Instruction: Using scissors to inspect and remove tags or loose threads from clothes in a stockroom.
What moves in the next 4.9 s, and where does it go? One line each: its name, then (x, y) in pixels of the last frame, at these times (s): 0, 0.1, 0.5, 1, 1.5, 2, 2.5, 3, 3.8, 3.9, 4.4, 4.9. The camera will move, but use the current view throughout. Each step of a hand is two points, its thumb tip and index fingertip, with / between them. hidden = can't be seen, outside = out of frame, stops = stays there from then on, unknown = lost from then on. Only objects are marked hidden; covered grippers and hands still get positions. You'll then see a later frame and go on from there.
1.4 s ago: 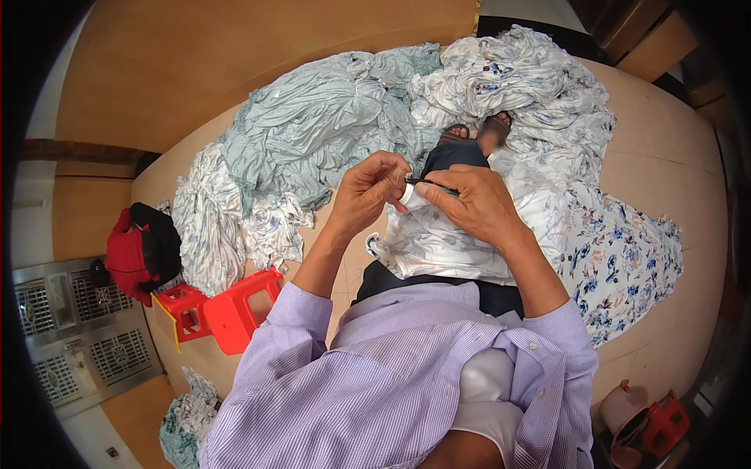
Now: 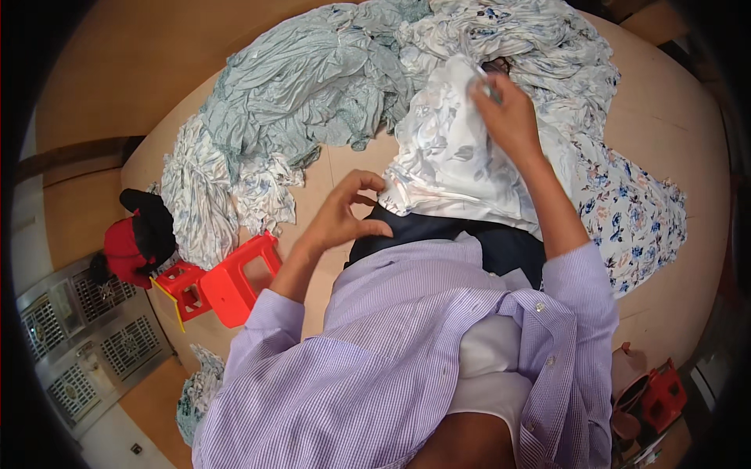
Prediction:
green-handled thread snips: (488, 84) (486, 140) (482, 198) (432, 191) (437, 188) (429, 199) (438, 189) (438, 206) (419, 214) (419, 215) (454, 206) (514, 213)
white garment with pale floral print: (467, 158) (463, 160) (476, 156) (479, 156) (476, 155) (476, 156) (476, 156) (473, 156) (474, 160) (474, 159) (482, 160) (493, 170)
left hand: (389, 216)/(383, 188) (397, 220)/(386, 191) (413, 220)/(409, 204) (412, 215)/(413, 201) (415, 214)/(416, 199) (417, 215)/(419, 199) (413, 213)/(414, 209) (394, 198)/(395, 196) (392, 204)/(391, 202) (391, 205)/(391, 203) (380, 194)/(382, 190) (396, 220)/(383, 197)
right hand: (475, 94)/(481, 94) (470, 145)/(476, 142) (464, 208)/(469, 197) (423, 203)/(419, 188) (424, 199)/(425, 199) (425, 205)/(428, 204) (425, 201)/(428, 200) (435, 217)/(440, 200) (427, 228)/(435, 212) (428, 227)/(436, 214) (451, 222)/(459, 208) (520, 230)/(525, 212)

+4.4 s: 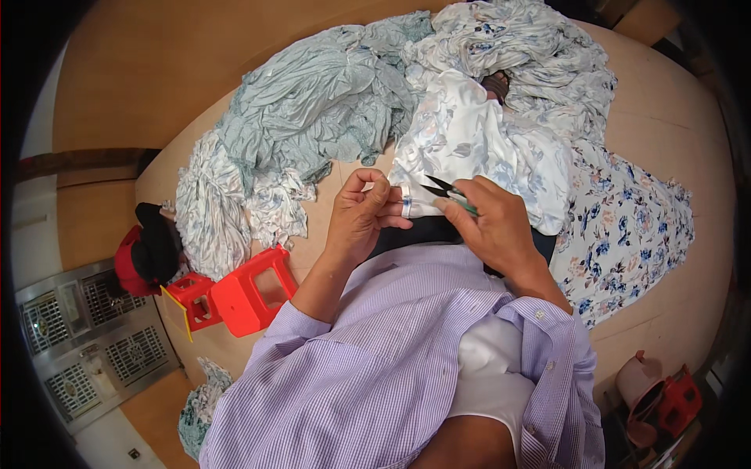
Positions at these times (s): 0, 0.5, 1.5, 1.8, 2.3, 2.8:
green-handled thread snips: (453, 196) (516, 210) (554, 161) (555, 159) (566, 153) (649, 150)
white garment with pale floral print: (476, 152) (490, 165) (468, 153) (501, 136) (519, 139) (557, 132)
left hand: (384, 186)/(386, 183) (399, 210)/(387, 188) (299, 151)/(290, 138) (499, 184)/(511, 153) (498, 144)/(506, 134) (477, 111)/(475, 73)
right hand: (451, 211)/(458, 198) (522, 226)/(526, 208) (532, 181)/(532, 169) (534, 183)/(536, 172) (561, 163)/(561, 149) (632, 153)/(632, 145)

